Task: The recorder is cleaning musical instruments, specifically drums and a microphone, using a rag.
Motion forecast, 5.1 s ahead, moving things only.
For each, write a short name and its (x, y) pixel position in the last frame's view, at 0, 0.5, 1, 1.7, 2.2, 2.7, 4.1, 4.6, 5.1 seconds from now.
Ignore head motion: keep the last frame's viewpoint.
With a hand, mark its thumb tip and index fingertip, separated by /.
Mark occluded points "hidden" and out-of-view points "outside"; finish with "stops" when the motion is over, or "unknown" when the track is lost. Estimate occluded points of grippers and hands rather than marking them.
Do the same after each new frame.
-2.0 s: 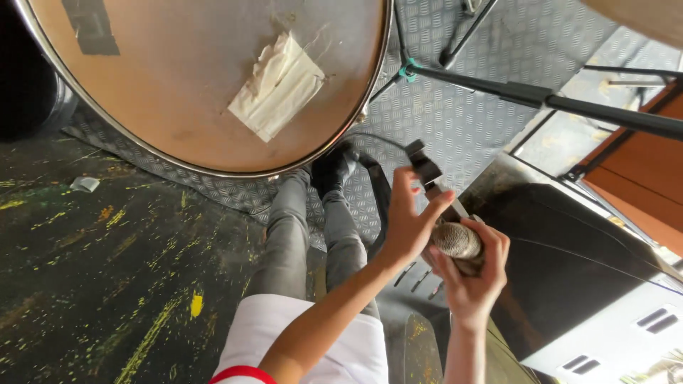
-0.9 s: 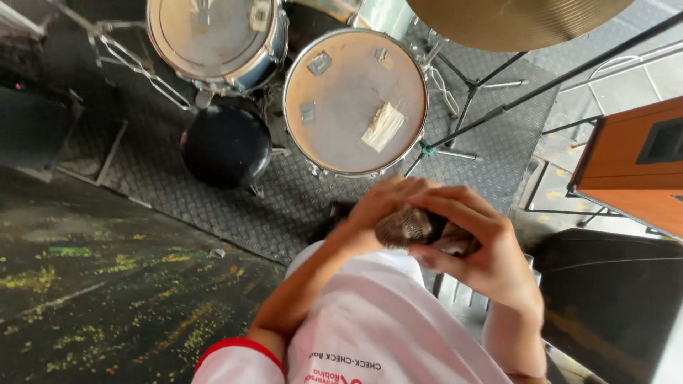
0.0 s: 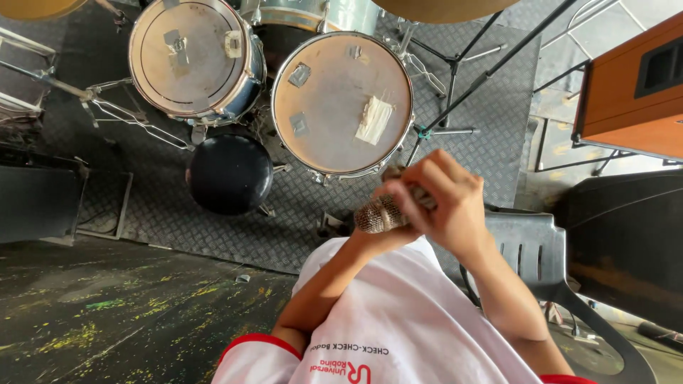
black microphone with clamp: (386, 213) (379, 214) (360, 207) (366, 203) (371, 223) (373, 226) (363, 222) (364, 219) (376, 222)
crumpled gray rag: (414, 192) (408, 195) (435, 146) (422, 198) (443, 202) (429, 227) (432, 216) (404, 231) (457, 211)
left hand: (432, 222)/(428, 190) (425, 220)/(423, 195) (416, 214)/(402, 192) (417, 216)/(404, 202) (430, 231)/(412, 212) (422, 251)/(421, 197) (387, 270)/(413, 193) (389, 264)/(413, 186) (386, 267)/(420, 185)
right hand: (389, 186)/(407, 179) (413, 222)/(405, 176) (428, 139)/(431, 139) (400, 215)/(396, 206) (419, 215)/(423, 202) (399, 240)/(405, 191) (421, 203)/(424, 195) (402, 225)/(392, 222) (461, 194)/(461, 182)

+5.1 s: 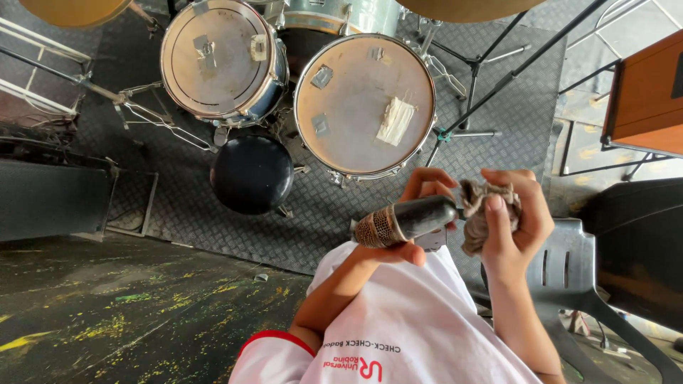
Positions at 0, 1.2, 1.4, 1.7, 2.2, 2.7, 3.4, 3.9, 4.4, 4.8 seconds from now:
black microphone with clamp: (403, 222) (388, 205) (377, 191) (382, 191) (412, 170) (387, 187) (389, 187) (384, 185) (384, 164) (412, 150)
crumpled gray rag: (486, 211) (470, 185) (439, 210) (434, 214) (449, 186) (460, 198) (451, 206) (498, 184) (412, 247) (459, 191)
black microphone cable: hidden hidden hidden (424, 257) (421, 259) (420, 266) (438, 267) (435, 258) (431, 255) (429, 253)
left hand: (415, 266)/(447, 186) (427, 242)/(430, 186) (379, 213)/(413, 154) (414, 194)/(424, 167) (375, 225)/(362, 175) (401, 192)/(443, 170) (411, 185)/(445, 151) (389, 174)/(434, 167) (395, 152)/(413, 160) (392, 206)/(376, 198)
right hand: (491, 195)/(490, 182) (467, 153)/(461, 142) (433, 201)/(432, 184) (417, 203)/(425, 181) (451, 167)/(443, 167) (457, 177)/(453, 170) (423, 208)/(423, 183) (503, 159)/(499, 155) (394, 256)/(379, 225) (420, 202)/(430, 175)

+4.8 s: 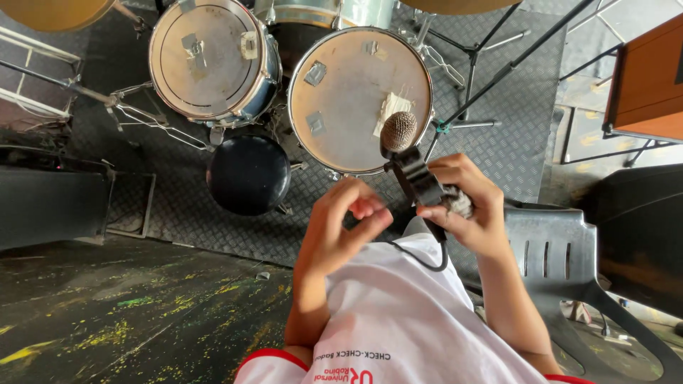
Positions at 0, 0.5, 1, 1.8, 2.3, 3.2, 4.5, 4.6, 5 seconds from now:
black microphone with clamp: (408, 158) (383, 185) (417, 209) (398, 202) (404, 196) (372, 197) (442, 152) (443, 153) (486, 149)
crumpled gray rag: (457, 201) (490, 242) (467, 244) (466, 257) (483, 229) (465, 246) (540, 216) (581, 196) (519, 198)
black microphone cable: (427, 265) (395, 279) (389, 305) (429, 298) (429, 266) hidden (488, 207) (510, 209) (473, 192)
left hand: (389, 215)/(373, 205) (422, 256)/(425, 237) (448, 268)/(452, 233) (391, 226)/(414, 201) (412, 221)/(387, 182) (413, 206)/(405, 183) (489, 214)/(484, 217) (489, 216)/(475, 219) (507, 215)/(499, 208)
right hand: (418, 212)/(427, 183) (491, 265)/(492, 219) (460, 268)/(451, 242) (460, 268)/(450, 251) (446, 220)/(460, 204) (444, 239)/(450, 229) (532, 224)/(516, 213) (603, 185)/(574, 168) (507, 227)/(527, 170)

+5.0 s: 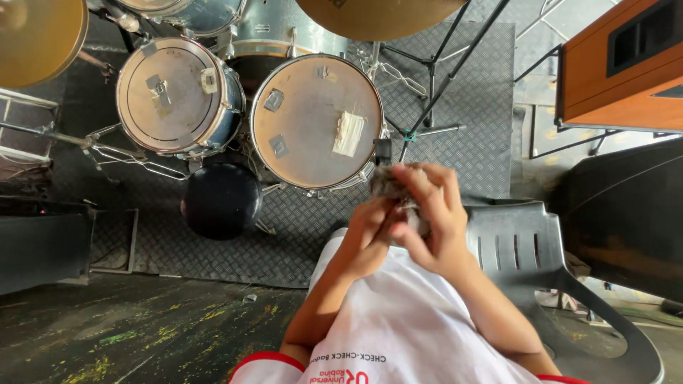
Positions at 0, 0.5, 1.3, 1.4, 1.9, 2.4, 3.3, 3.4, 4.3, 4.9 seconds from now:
black microphone with clamp: (383, 155) (336, 138) (237, 118) (226, 105) (218, 117) (288, 220) (277, 272) (290, 259) (395, 209) (309, 219)
crumpled gray rag: (400, 194) (369, 203) (251, 165) (255, 175) (292, 186) (312, 243) (331, 267) (363, 268) (390, 268) (337, 308)
black microphone cable: (377, 193) (347, 181) (235, 158) (235, 154) (256, 174) (292, 226) (310, 250) (327, 249) (379, 243) (327, 280)
left hand: (406, 210)/(405, 205) (327, 163)/(325, 195) (220, 142)/(224, 173) (210, 131)/(216, 163) (240, 153)/(233, 181) (290, 195)/(274, 215) (292, 226)/(285, 238) (302, 223)/(292, 237) (375, 217)/(353, 229) (336, 271)/(325, 282)
right hand: (394, 220)/(405, 170) (339, 207)/(367, 191) (227, 154)/(255, 149) (229, 168)/(259, 160) (256, 183)/(291, 174) (278, 240)/(305, 226) (302, 277)/(317, 260) (325, 274)/(342, 267) (357, 256)/(371, 253) (327, 292)/(354, 297)

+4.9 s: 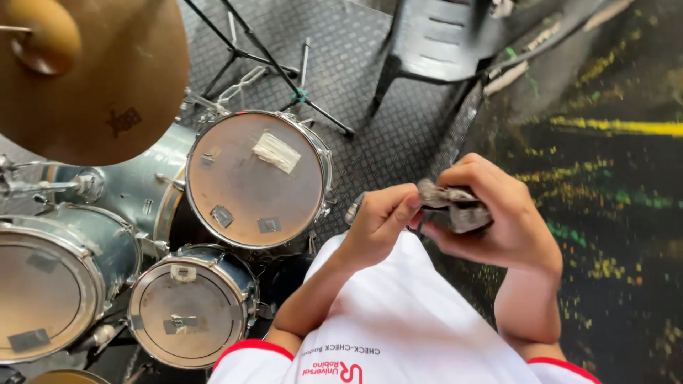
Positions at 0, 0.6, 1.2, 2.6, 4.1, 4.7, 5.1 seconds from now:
black microphone with clamp: (355, 209) (410, 224) (350, 290) (381, 288) hidden hidden (369, 238)
crumpled gray rag: (455, 207) (445, 276) (465, 312) (472, 297) (444, 260) (432, 264) (481, 280)
black microphone cable: (423, 209) (424, 264) hidden (392, 275) (418, 254) (401, 251) (472, 349)
left hand: (417, 197)/(424, 213) (412, 253)/(411, 267) (438, 317)/(446, 297) (318, 248)/(328, 274) (411, 244)/(401, 260) (397, 230)/(369, 247) (466, 257)/(443, 267)
right hand: (435, 213)/(450, 185) (426, 281)/(444, 254) (418, 320)/(461, 290) (454, 319)/(459, 301) (411, 266)/(424, 257) (413, 274)/(418, 266) (449, 282)/(458, 273)

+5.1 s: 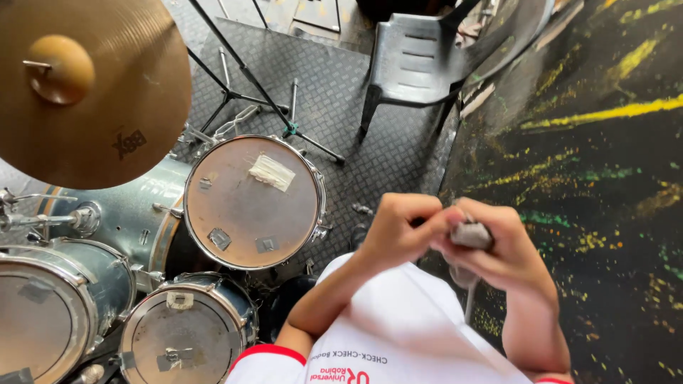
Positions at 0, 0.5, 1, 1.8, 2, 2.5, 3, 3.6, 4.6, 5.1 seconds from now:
crumpled gray rag: (468, 237) (431, 258) (442, 232) (461, 237) (512, 236) (437, 217) (489, 187) (425, 216) (412, 189) (557, 160)
black microphone cable: (470, 301) (401, 236) (418, 220) (410, 229) (429, 224) (465, 296) (428, 215) (439, 267) (385, 198) (451, 182)
left hand: (452, 213)/(434, 231) (397, 185)/(374, 215) (402, 206)/(395, 223) (389, 220)/(391, 229) (382, 212)/(386, 228) (408, 207)/(402, 214) (391, 217)/(397, 224) (398, 207)/(398, 206) (378, 197)/(379, 203) (381, 216)/(392, 217)
right hand: (441, 243)/(448, 233) (412, 266)/(423, 260) (426, 232)/(426, 225) (431, 236)/(440, 221) (489, 234)/(492, 221) (408, 226)/(422, 205) (468, 182)/(478, 167) (428, 235)/(422, 200) (394, 205)/(397, 180) (546, 166)/(554, 149)

